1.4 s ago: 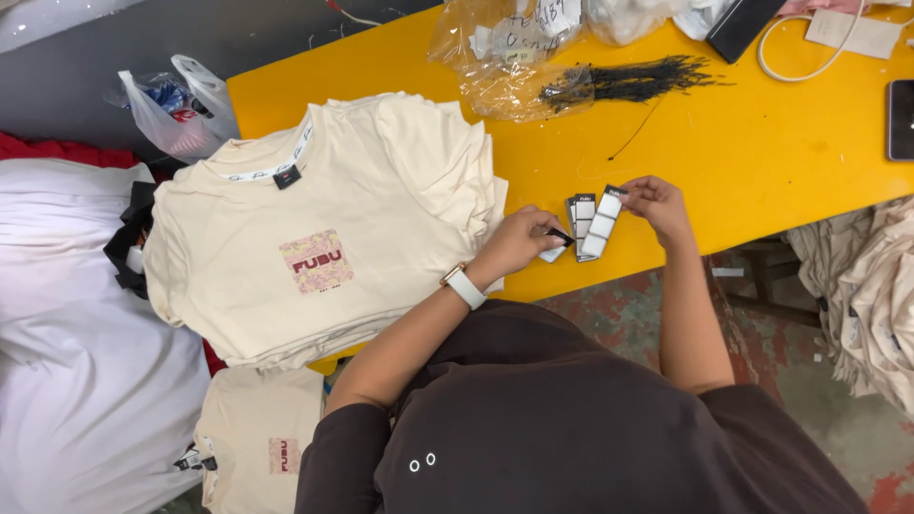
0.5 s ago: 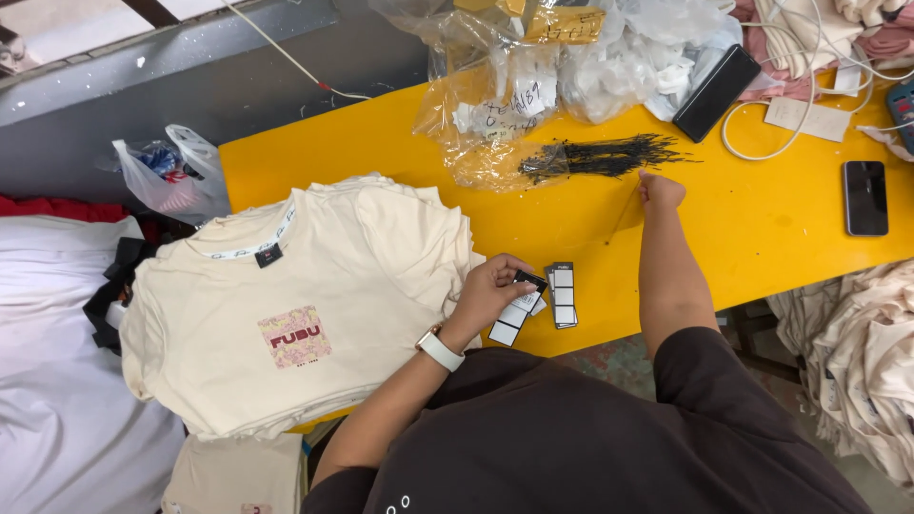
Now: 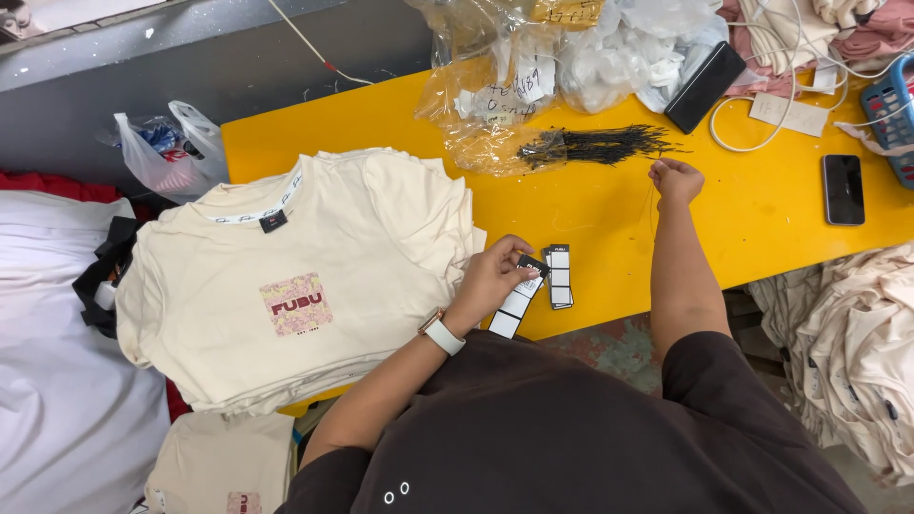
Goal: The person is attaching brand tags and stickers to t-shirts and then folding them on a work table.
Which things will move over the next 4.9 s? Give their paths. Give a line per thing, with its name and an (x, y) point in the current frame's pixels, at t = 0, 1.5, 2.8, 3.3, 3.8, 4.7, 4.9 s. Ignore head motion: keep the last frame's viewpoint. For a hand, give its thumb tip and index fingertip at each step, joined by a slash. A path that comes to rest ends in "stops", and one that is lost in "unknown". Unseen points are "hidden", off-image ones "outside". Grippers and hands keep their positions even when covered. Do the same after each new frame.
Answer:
long black and white hang tag: (516, 300) (510, 300) (425, 299) (344, 297) (328, 298) (305, 299) (312, 300)
small FUBU barcode tag: (527, 278) (517, 284) (423, 282) hidden hidden (314, 282) (323, 285)
thin black tag string: (653, 203) (636, 197) hidden hidden (340, 356) (321, 239) (328, 245)
left hand: (532, 273)/(530, 251) (520, 277)/(522, 261) (418, 279)/(410, 265) (332, 306)/(324, 292) (274, 327)/(276, 322) (285, 230)/(282, 229) (281, 224)/(275, 227)
right hand: (657, 160)/(661, 160) (635, 178)/(636, 175) (432, 273)/(429, 278) (341, 297)/(340, 304) (300, 311)/(289, 296) (307, 206)/(295, 198) (311, 214)/(302, 206)

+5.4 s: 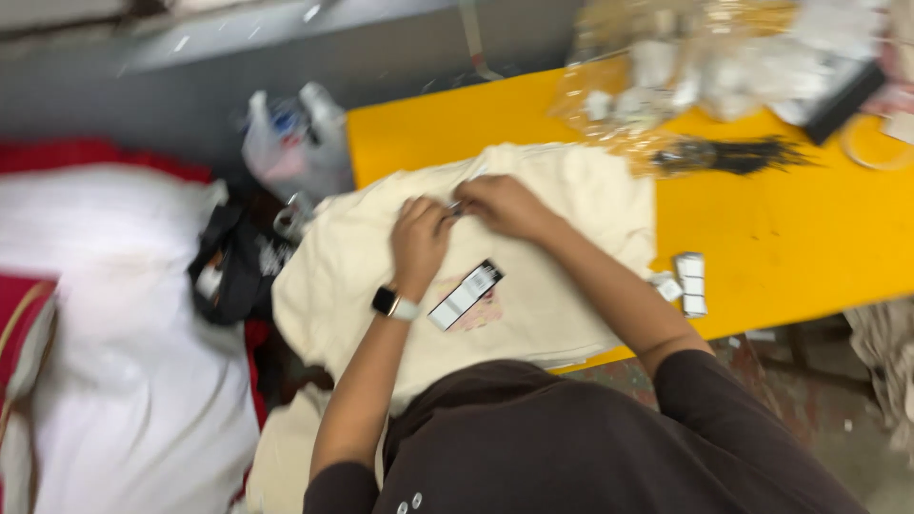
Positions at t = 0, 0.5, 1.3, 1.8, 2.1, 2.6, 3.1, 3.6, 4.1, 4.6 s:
cream FUBU t-shirt: (471, 271) (471, 271) (471, 271) (471, 271) (471, 271) (471, 271) (471, 271) (471, 271) (457, 282) (477, 322)
long black and white hang tag: (466, 294) (466, 294) hidden hidden (470, 294) (466, 259) (465, 259) (465, 259) (461, 270) (473, 290)
small FUBU barcode tag: (481, 280) (481, 280) hidden hidden hidden (466, 238) (465, 240) (468, 240) (464, 247) (477, 273)
left hand: (453, 219)/(450, 217) (452, 218)/(453, 215) (484, 284)/(500, 275) (482, 274)/(503, 272) (490, 261)/(494, 262) (435, 216)/(436, 207) (440, 216)/(441, 212) (426, 258)/(422, 236) (300, 373)/(302, 377) (305, 391)/(302, 393)
right hand: (466, 209)/(459, 200) (471, 223)/(461, 194) (430, 212)/(430, 215) (419, 214)/(412, 212) (427, 198)/(419, 197) (448, 202)/(446, 207) (439, 205)/(446, 212) (537, 218)/(530, 206) (632, 278)/(658, 292) (694, 265)/(702, 278)

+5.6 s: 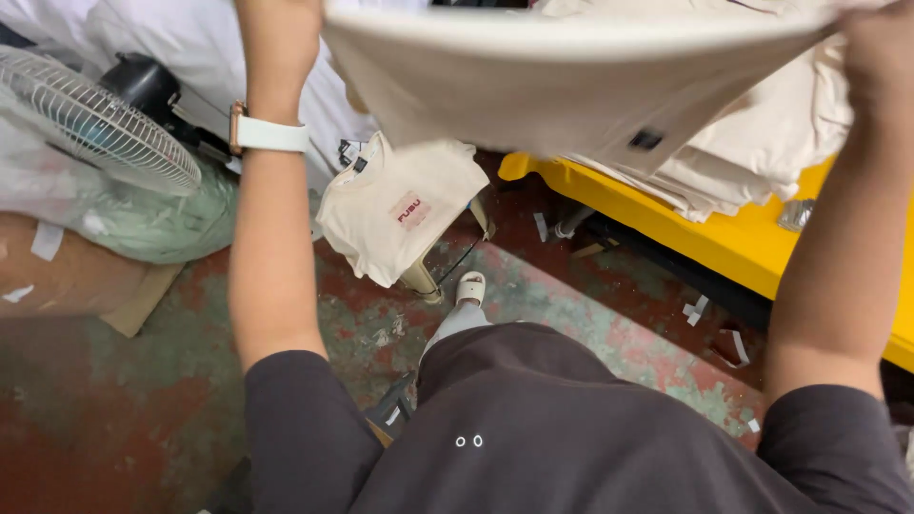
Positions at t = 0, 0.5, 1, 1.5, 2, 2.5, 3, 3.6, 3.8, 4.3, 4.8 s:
cream FUBU t-shirt: (571, 79) (490, 286) (401, 201) (386, 167) (405, 187) (390, 180) stops
long black and white hang tag: (832, 241) (832, 241) (832, 241) (832, 241) (832, 241) (832, 241) (832, 241) (832, 241) (832, 241) (856, 233) (882, 181)
small FUBU barcode tag: hidden hidden hidden hidden hidden hidden (807, 215) (824, 215) (833, 185) (816, 221) (846, 208)
thin black tag string: hidden hidden hidden hidden hidden hidden hidden outside outside outside (913, 226)
right hand: (803, 59)/(811, 30) (604, 213)/(593, 207) (482, 70)/(472, 66) (493, 123)/(489, 128) (544, 193)/(543, 185) (751, 79)/(768, 61) (895, 176)/(896, 172) (855, 202)/(867, 196) (879, 207)/(894, 196) (883, 226)/(891, 218) outside

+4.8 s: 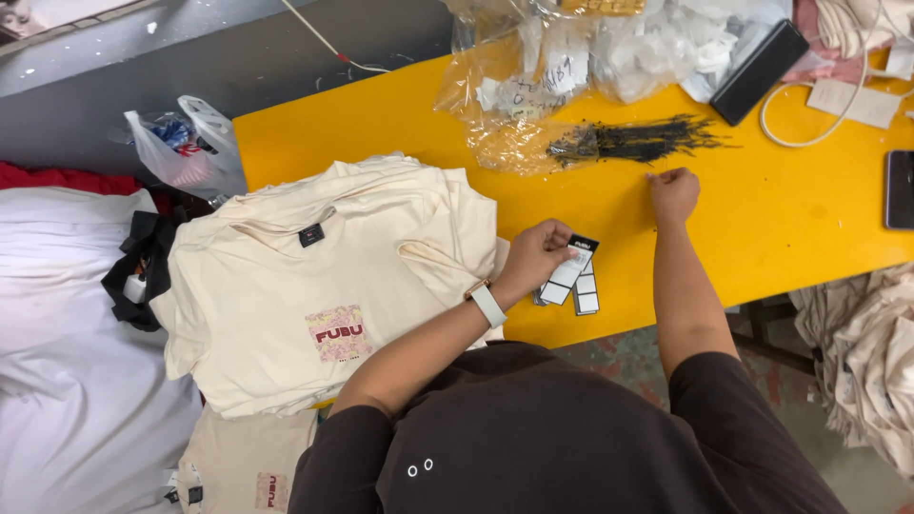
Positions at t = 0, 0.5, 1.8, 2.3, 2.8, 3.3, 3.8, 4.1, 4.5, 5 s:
long black and white hang tag: (567, 271) (586, 270) (332, 358) (282, 355) (288, 332) (322, 322) (348, 313) stops
small FUBU barcode tag: (578, 253) (604, 247) (352, 317) (303, 320) (323, 310) (340, 300) (354, 293) stops
thin black tag string: (653, 180) (626, 200) hidden hidden hidden hidden (355, 254) (351, 259) stops
left hand: (573, 249)/(570, 235) (595, 248)/(595, 234) (330, 333)/(316, 309) (281, 335)/(266, 322) (274, 327)/(268, 323) (310, 320)/(312, 315) (305, 232)/(307, 235) stops
right hand: (652, 176)/(663, 178) (626, 191)/(631, 186) (361, 306)/(361, 303) (287, 328)/(286, 335) (303, 309)/(289, 297) (336, 250)/(337, 246) (338, 219)/(327, 210) (333, 224)/(321, 212) (334, 224)/(324, 213) (326, 240)/(315, 211)

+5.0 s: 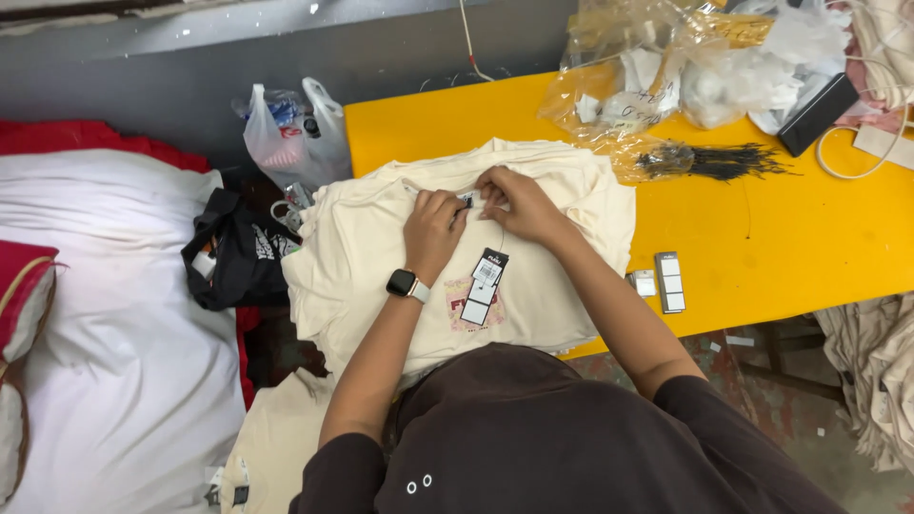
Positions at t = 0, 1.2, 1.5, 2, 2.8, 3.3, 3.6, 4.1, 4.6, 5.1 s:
cream FUBU t-shirt: (464, 268) (464, 268) (464, 268) (464, 268) (464, 268) (464, 268) (472, 263) (474, 287) (372, 458) outside
long black and white hang tag: (484, 287) (495, 288) (484, 270) (471, 258) (472, 266) (472, 268) (472, 268) (475, 281) hidden hidden
small FUBU barcode tag: (490, 268) hidden hidden (464, 237) (468, 244) (469, 247) (469, 247) (473, 263) hidden hidden
thin black tag string: (503, 233) hidden hidden (448, 207) (442, 219) (439, 226) (439, 226) hidden hidden hidden
left hand: (465, 208)/(463, 207) (509, 260)/(512, 264) (494, 243)/(495, 240) (446, 210)/(445, 208) (444, 213)/(448, 215) (352, 204)/(339, 181) (276, 329)/(273, 331) (330, 372)/(321, 377) outside outside
right hand: (478, 214)/(476, 184) (451, 200)/(452, 191) (442, 194)/(442, 188) (454, 197)/(451, 198) (449, 205)/(451, 213) (591, 257)/(618, 235) (621, 296)/(631, 301) (637, 275)/(657, 268) (479, 289)/(476, 229) (321, 321)/(297, 322)

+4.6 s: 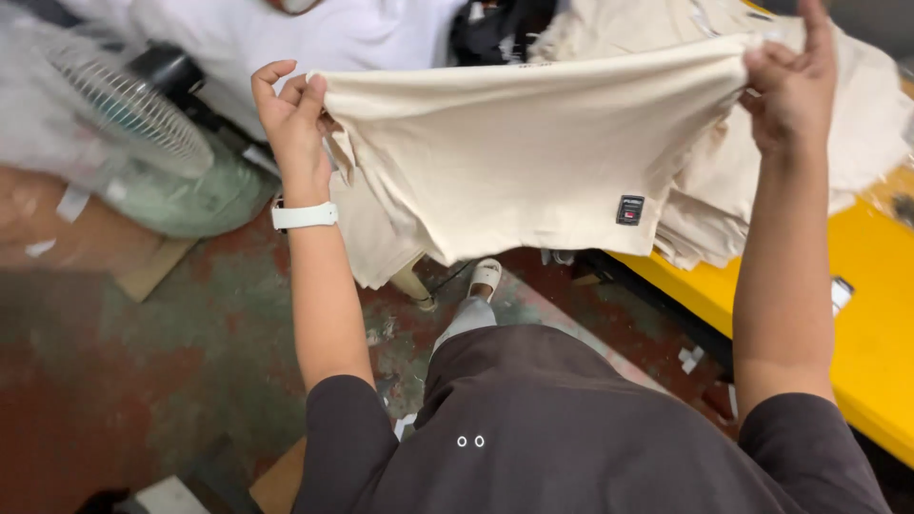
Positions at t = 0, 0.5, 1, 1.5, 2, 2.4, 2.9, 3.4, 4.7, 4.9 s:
cream FUBU t-shirt: (521, 150) (421, 134) (455, 303) (395, 224) (365, 148) (399, 194) stops
long black and white hang tag: (824, 302) (824, 302) (824, 302) (824, 302) (824, 302) (824, 302) (824, 302) (824, 302) (844, 295) (863, 267)
small FUBU barcode tag: hidden hidden hidden hidden hidden hidden hidden (790, 291) (885, 283) (913, 252)
left hand: (321, 77)/(294, 74) (157, 191)/(138, 169) (316, 334)/(320, 329) (226, 266)/(232, 261) (281, 258)/(284, 251) (375, 298)/(377, 290) (494, 149)/(494, 149) (683, 257)/(685, 255) (901, 275)/(901, 273) outside
right hand: (747, 61)/(800, 4) (585, 28)/(579, 6) (542, 217)/(529, 210) (492, 102)/(471, 98) (480, 100)/(463, 107) (507, 234)/(506, 226) (634, 272)/(632, 277) (791, 286)/(815, 289) (896, 285)/(904, 280) outside

